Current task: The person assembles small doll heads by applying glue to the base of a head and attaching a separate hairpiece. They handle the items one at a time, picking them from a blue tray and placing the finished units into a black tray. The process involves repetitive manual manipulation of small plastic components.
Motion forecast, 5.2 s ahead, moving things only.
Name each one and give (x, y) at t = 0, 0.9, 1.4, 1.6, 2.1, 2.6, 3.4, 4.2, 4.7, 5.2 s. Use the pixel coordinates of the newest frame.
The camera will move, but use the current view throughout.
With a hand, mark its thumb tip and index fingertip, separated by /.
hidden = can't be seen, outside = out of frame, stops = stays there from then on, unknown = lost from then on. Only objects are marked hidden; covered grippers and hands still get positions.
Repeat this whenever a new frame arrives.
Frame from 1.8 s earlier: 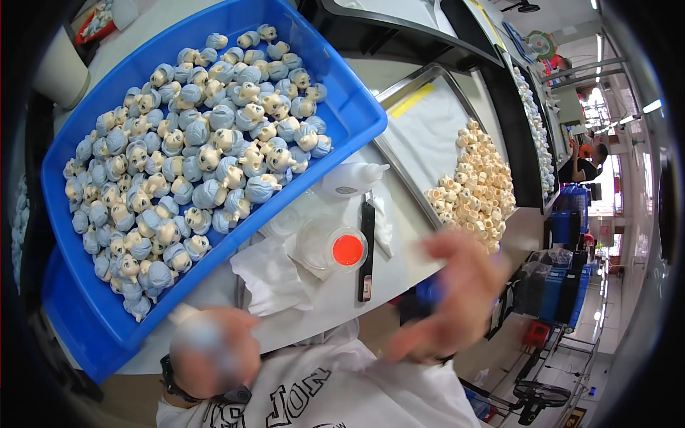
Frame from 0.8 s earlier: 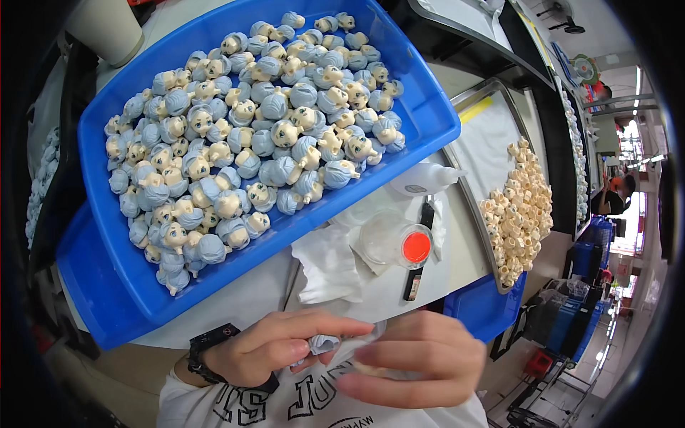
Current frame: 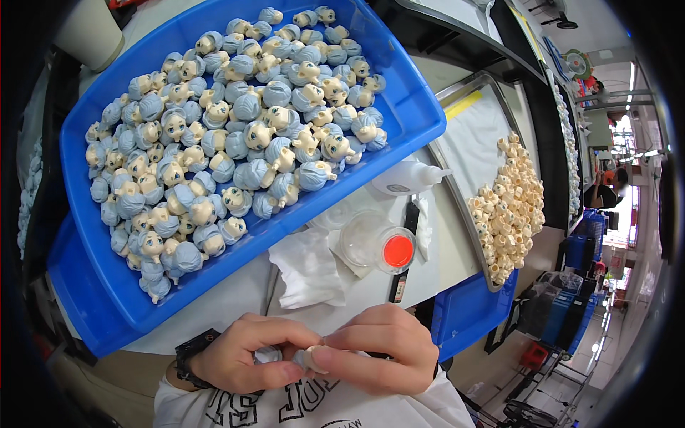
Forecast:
cream doll head: (317, 360) (412, 260) (413, 257) (412, 257) (399, 339) (323, 350) (316, 350) (335, 367) (145, 285) hidden
light blue hairpiece: (302, 361) (277, 354) (286, 357) (294, 355) (305, 337) (308, 347) (304, 349) (322, 364) (158, 293) hidden
light blue hairpiece: (268, 355) (245, 347) (246, 350) (249, 350) (253, 339) (252, 341) (248, 345) (268, 357) (188, 351) (278, 355)
left hand: (300, 375)/(324, 346) (261, 370)/(299, 327) (266, 375)/(305, 331) (277, 375)/(305, 331) (292, 357)/(304, 316) (304, 364)/(308, 325) (302, 366)/(307, 319) (319, 385)/(324, 359) (151, 313)/(195, 266) (271, 361)/(305, 326)
right hand: (331, 362)/(326, 351) (417, 274)/(418, 247) (416, 270)/(418, 246) (415, 272)/(422, 247) (392, 333)/(411, 328) (335, 358)/(336, 343) (329, 362)/(327, 340) (308, 388)/(336, 347) (414, 420)/(457, 341) unknown

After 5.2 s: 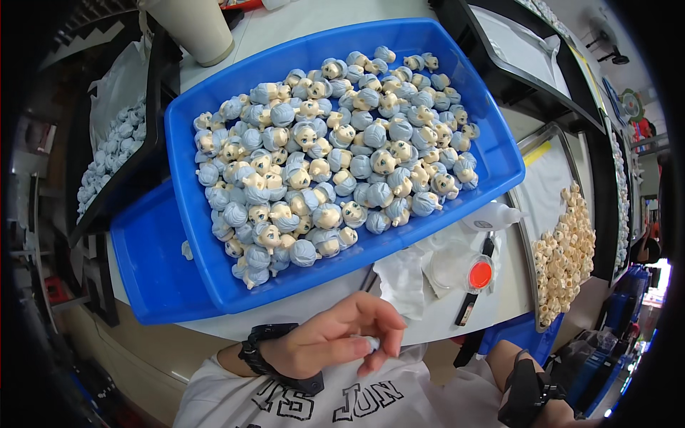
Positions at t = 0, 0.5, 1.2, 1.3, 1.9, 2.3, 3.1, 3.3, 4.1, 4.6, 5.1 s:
light blue hairpiece: (369, 345) (362, 357) (377, 345) (377, 345) (388, 336) (378, 335) (386, 327) (387, 326) (391, 342) stops
cream doll head: hidden hidden hidden hidden (396, 364) (492, 287) (484, 284) (487, 287) (400, 349) (394, 350) (398, 342)
left hand: (366, 347)/(396, 324) (359, 380)/(385, 360) (379, 390)/(398, 362) (378, 386)/(395, 360) (383, 375)/(405, 354) (377, 357)/(397, 318) (372, 337)/(392, 306) (369, 340)/(388, 304) (382, 353)/(398, 317) (383, 351)/(386, 329) (388, 335)/(390, 279)

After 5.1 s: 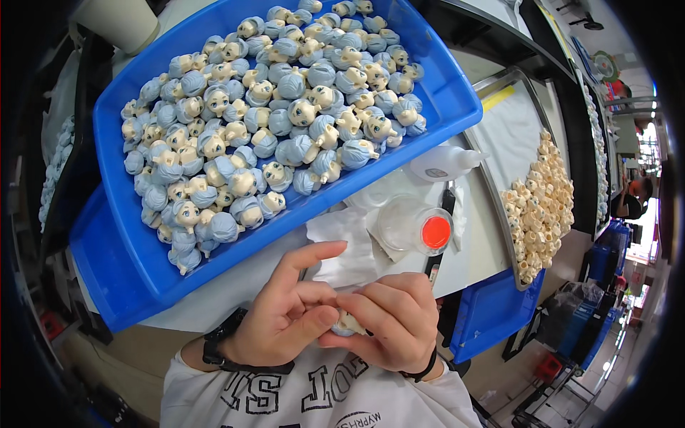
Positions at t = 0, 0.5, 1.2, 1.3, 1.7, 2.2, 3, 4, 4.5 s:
light blue hairpiece: (340, 326) (347, 330) (218, 323) (173, 293) (223, 305) (222, 271) hidden hidden hidden
cream doll head: (351, 321) (360, 338) (230, 326) (179, 300) (212, 311) (225, 280) hidden hidden hidden
pile of blue-haired doll heads: (264, 126) (264, 126) (264, 126) (264, 126) (264, 126) (264, 126) (262, 109) (269, 112) (258, 116)
left hand: (336, 314)/(334, 247) (347, 355)/(355, 315) (235, 345)/(227, 303) (179, 316)/(174, 272) (208, 340)/(211, 275) (229, 307)/(233, 257) (236, 224)/(228, 120) (235, 167)/(271, 111) (172, 209)/(187, 170)
right hand: (328, 333)/(346, 297) (342, 341)/(361, 317) outside outside unknown

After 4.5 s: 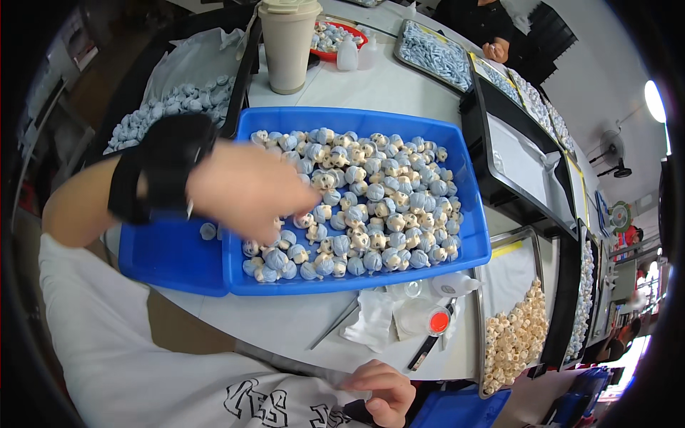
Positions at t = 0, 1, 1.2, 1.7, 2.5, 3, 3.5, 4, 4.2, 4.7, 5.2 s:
bunch of light blue hairpieces: (209, 230) (211, 216) (208, 209) (224, 219) (168, 250) (260, 295) (346, 322) (343, 335) (339, 349) (332, 343) (324, 355)
left hand: (277, 233)/(298, 214) (214, 241)/(223, 183) (214, 236)/(218, 181) (221, 232)/(226, 195) (183, 242)/(200, 258) (344, 337)/(367, 338) (341, 323)/(365, 325) (349, 352)/(363, 349) (342, 361)/(350, 369) (320, 354)/(338, 359) (313, 378)/(338, 365)
right hand: (371, 403)/(355, 384) (372, 391)/(363, 383) (362, 392)/(355, 385) (367, 387)/(355, 380) (365, 403)/(361, 383) (312, 355)/(324, 327) (335, 346)/(369, 313) (343, 358)/(360, 322) (339, 365)/(346, 333) (326, 372)/(349, 366) (342, 383)/(363, 362)

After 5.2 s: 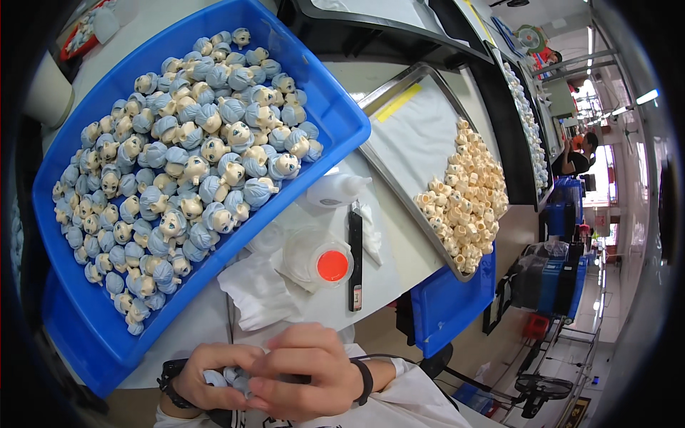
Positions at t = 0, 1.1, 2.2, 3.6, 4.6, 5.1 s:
bunch of light blue hairpieces: (229, 380) (243, 372) (234, 359) (236, 355) (230, 377) (190, 367)
cream doll head: hidden hidden (354, 268) (281, 367) (260, 397) hidden
left hand: (241, 406)/(262, 368) (269, 399)/(284, 363) (246, 378)/(266, 341) (265, 373)/(263, 350) (247, 408)/(267, 372) (192, 382)/(209, 361)
right hand: (262, 408)/(259, 382) (284, 391)/(271, 385) (362, 282)/(361, 261) (287, 368)/(282, 358) (252, 395)/(255, 366) (433, 196)/(439, 180)

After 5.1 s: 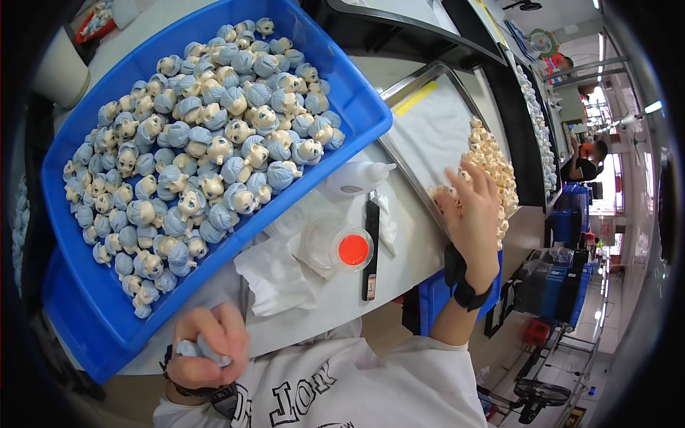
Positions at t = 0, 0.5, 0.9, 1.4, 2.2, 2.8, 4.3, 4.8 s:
bunch of light blue hairpieces: (203, 350) (245, 354) (241, 334) (247, 340) (243, 342) (242, 337) (240, 341) (252, 365)
cream doll head: hidden hidden hidden (373, 288) (358, 254) (368, 257) (279, 352) (285, 372)
left hand: (204, 366)/(223, 344) (255, 360)/(285, 360) (254, 347)/(282, 324) (266, 353)/(281, 321) (252, 347)/(287, 328) (242, 340)/(276, 328) (271, 358)/(277, 312) (288, 395)/(287, 366)
right hand: (449, 193)/(455, 178) (305, 388)/(311, 374) (298, 392)/(284, 355) (387, 303)/(419, 273) (369, 269)/(372, 239) (366, 274)/(383, 250) (277, 357)/(270, 326) (290, 363)/(301, 358)

